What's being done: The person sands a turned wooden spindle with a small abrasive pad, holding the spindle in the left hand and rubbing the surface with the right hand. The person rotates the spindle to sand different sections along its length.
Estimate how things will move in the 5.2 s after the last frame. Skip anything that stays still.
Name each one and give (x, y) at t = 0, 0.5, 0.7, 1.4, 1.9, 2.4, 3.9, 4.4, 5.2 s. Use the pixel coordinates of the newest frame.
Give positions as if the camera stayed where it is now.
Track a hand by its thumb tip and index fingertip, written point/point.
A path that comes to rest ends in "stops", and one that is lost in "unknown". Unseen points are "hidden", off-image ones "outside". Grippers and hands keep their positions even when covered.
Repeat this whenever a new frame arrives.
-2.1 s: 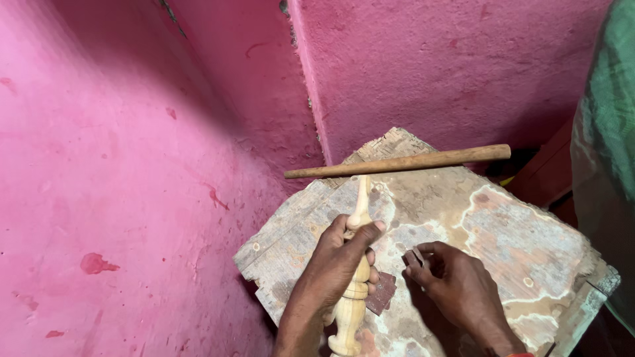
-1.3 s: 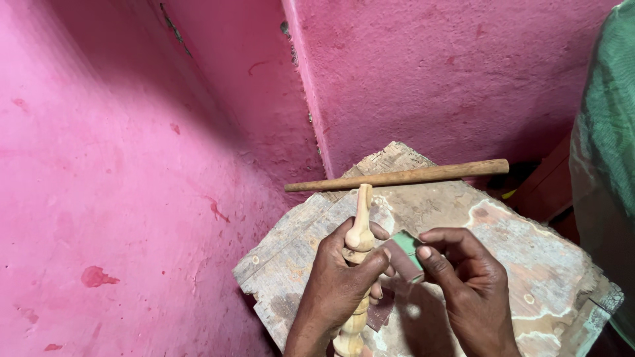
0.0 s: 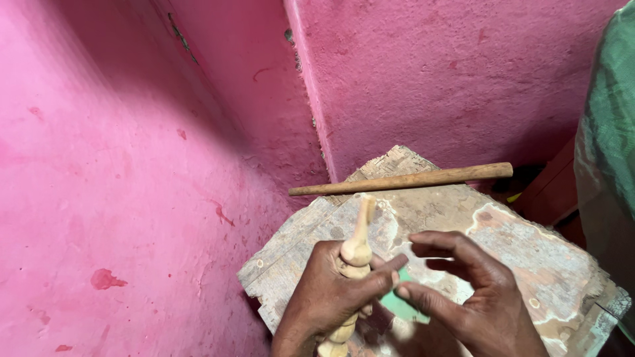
green-backed sandpaper piece: (404, 291) (411, 282) (422, 280) (418, 279) (420, 278) (419, 285) (416, 289) (413, 289) (420, 283)
left hand: (390, 278)/(389, 281) (393, 281)/(392, 259) (397, 274)/(393, 263) (392, 270)/(390, 267) (395, 278)/(392, 270) (398, 279)/(393, 260) (406, 282)/(402, 268) (406, 280)/(403, 267) (401, 274)/(397, 267)
right hand: (409, 288)/(413, 256) (419, 277)/(412, 260) (419, 281)/(413, 258) (420, 279)/(409, 263) (422, 279)/(414, 264) (419, 286)/(416, 268) (422, 280)/(418, 263) (423, 275)/(416, 258) (432, 271)/(419, 259)

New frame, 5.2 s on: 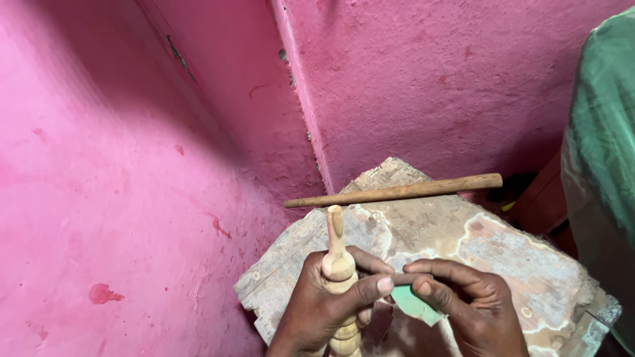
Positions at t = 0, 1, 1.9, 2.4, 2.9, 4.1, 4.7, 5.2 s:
turned wooden spindle: (341, 288) (345, 282) (346, 282) (348, 286) (342, 281) (348, 273) stops
green-backed sandpaper piece: (411, 295) (401, 280) (402, 275) (397, 295) (393, 274) (390, 252) (393, 249) (388, 245)
left hand: (390, 286)/(387, 279) (395, 271)/(391, 264) (391, 275)/(389, 268) (392, 289)/(388, 276) (386, 268)/(384, 255) (386, 255)/(375, 235) (391, 256)/(393, 247) (383, 249)/(384, 246)
right hand: (423, 282)/(411, 271) (413, 277)/(406, 263) (417, 270)/(409, 250) (409, 285)/(408, 259) (412, 281)/(412, 260) (404, 277)/(412, 257) (414, 266)/(405, 262) (423, 268)/(412, 260)

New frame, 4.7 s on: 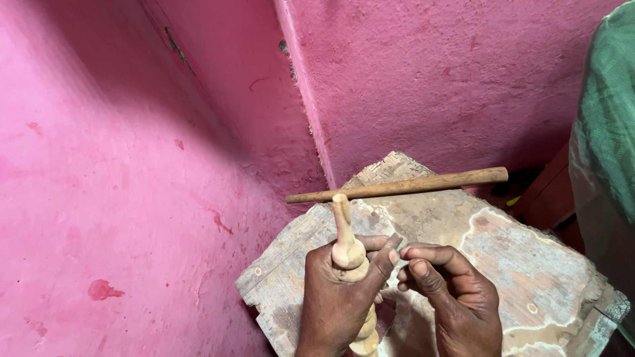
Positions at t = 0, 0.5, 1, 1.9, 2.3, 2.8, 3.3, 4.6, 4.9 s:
turned wooden spindle: (352, 275) (353, 272) (353, 272) (269, 279) (327, 279) (349, 284) (345, 289) (364, 278) (367, 280)
green-backed sandpaper piece: (397, 246) (392, 242) (387, 241) (279, 211) (380, 259) (406, 270) (379, 236) (390, 249) (398, 248)
left hand: (395, 254)/(397, 244) (387, 246)/(388, 243) (386, 249)/(382, 245) (271, 228)/(267, 221) (374, 270)/(372, 258) (399, 287)/(404, 279) (367, 251)/(367, 241) (402, 259)/(396, 253) (409, 266)/(394, 254)
right hand: (418, 264)/(409, 259) (428, 266)/(417, 258) (418, 270)/(401, 265) (389, 297)/(399, 250) (421, 266)/(409, 239) (415, 272)/(409, 255) (414, 276)/(408, 273) (443, 266)/(432, 267) (408, 297)/(403, 262)

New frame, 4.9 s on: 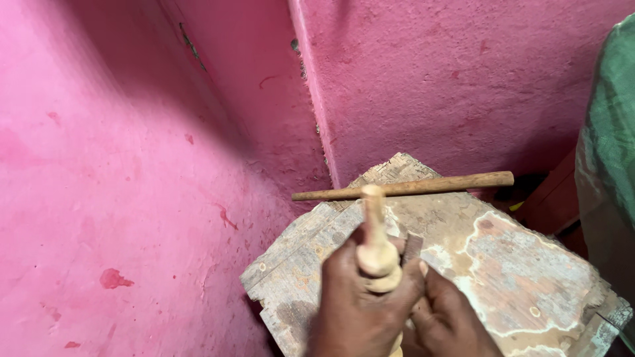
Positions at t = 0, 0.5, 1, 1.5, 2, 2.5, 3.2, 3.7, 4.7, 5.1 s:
turned wooden spindle: (381, 278) (366, 277) (380, 281) (381, 304) (377, 297) (392, 304) (394, 308) (397, 303) (400, 313) (398, 309)
green-backed sandpaper piece: (413, 248) (415, 261) (433, 258) (421, 250) (402, 255) (417, 243) (425, 239) (413, 258) (438, 242) (422, 258)
left hand: (423, 265)/(409, 253) (413, 272)/(410, 264) (426, 277)/(427, 270) (384, 248)/(406, 282) (381, 244)/(410, 247) (393, 250)/(414, 263) (396, 252)/(421, 255) (397, 249)/(427, 254) (403, 256)/(429, 264) (402, 253)/(423, 266)
right hand: (414, 298)/(410, 263) (448, 264)/(423, 259) (451, 259)/(433, 262) (435, 262)/(425, 249) (417, 277)/(409, 258) (436, 266)/(430, 246) (443, 264)/(441, 245) (432, 282)/(426, 260) (450, 262)/(450, 237) (436, 277)/(429, 257)

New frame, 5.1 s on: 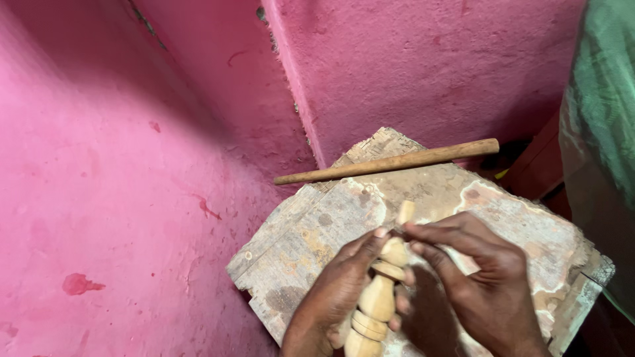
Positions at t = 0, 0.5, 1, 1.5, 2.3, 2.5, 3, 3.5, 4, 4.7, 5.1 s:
turned wooden spindle: (381, 288) (373, 286) (376, 274) (372, 279) (358, 280) (359, 280) (368, 289) (360, 279) (364, 287) (370, 288) (364, 288)
green-backed sandpaper piece: (401, 233) (395, 227) (400, 229) (394, 225) (382, 236) (383, 238) (393, 226) (383, 238) (399, 222) (400, 227) (388, 236)
left hand: (380, 231)/(404, 241) (373, 228)/(389, 235) (389, 238)/(395, 217) (372, 235)/(393, 228) (360, 229)/(381, 234) (366, 234)/(389, 240) (380, 259)/(389, 239) (365, 243)/(388, 234) (384, 256)/(390, 240) (384, 252)/(381, 244) (387, 254)/(380, 245)
right hand: (416, 251)/(407, 232) (412, 243)/(407, 226) (413, 245)/(406, 223) (409, 242)/(404, 220) (399, 246)/(391, 231) (399, 250)/(394, 234) (408, 242)/(403, 224) (398, 255)/(390, 236) (415, 242)/(408, 224) (412, 242)/(402, 227) (404, 254)/(395, 234)

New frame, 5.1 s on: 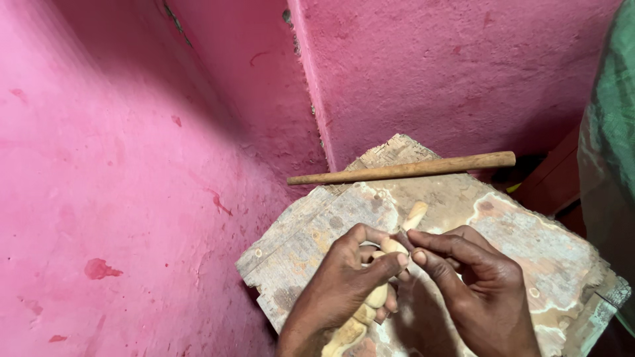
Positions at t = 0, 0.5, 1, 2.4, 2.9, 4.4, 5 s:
green-backed sandpaper piece: (404, 240) (429, 220) (412, 236) (427, 222) (405, 238) (416, 230) (406, 238)
left hand: (403, 258)/(395, 248) (406, 256)/(403, 250) (410, 257)/(409, 251) (401, 255)/(410, 258) (399, 251)/(408, 255) (399, 251)/(409, 260) (399, 249)/(412, 254)
right hand: (419, 259)/(411, 238) (443, 236)/(441, 218) (429, 254)/(424, 232) (441, 241)/(438, 222) (426, 259)/(419, 238) (431, 249)/(427, 228) (426, 257)/(420, 236)

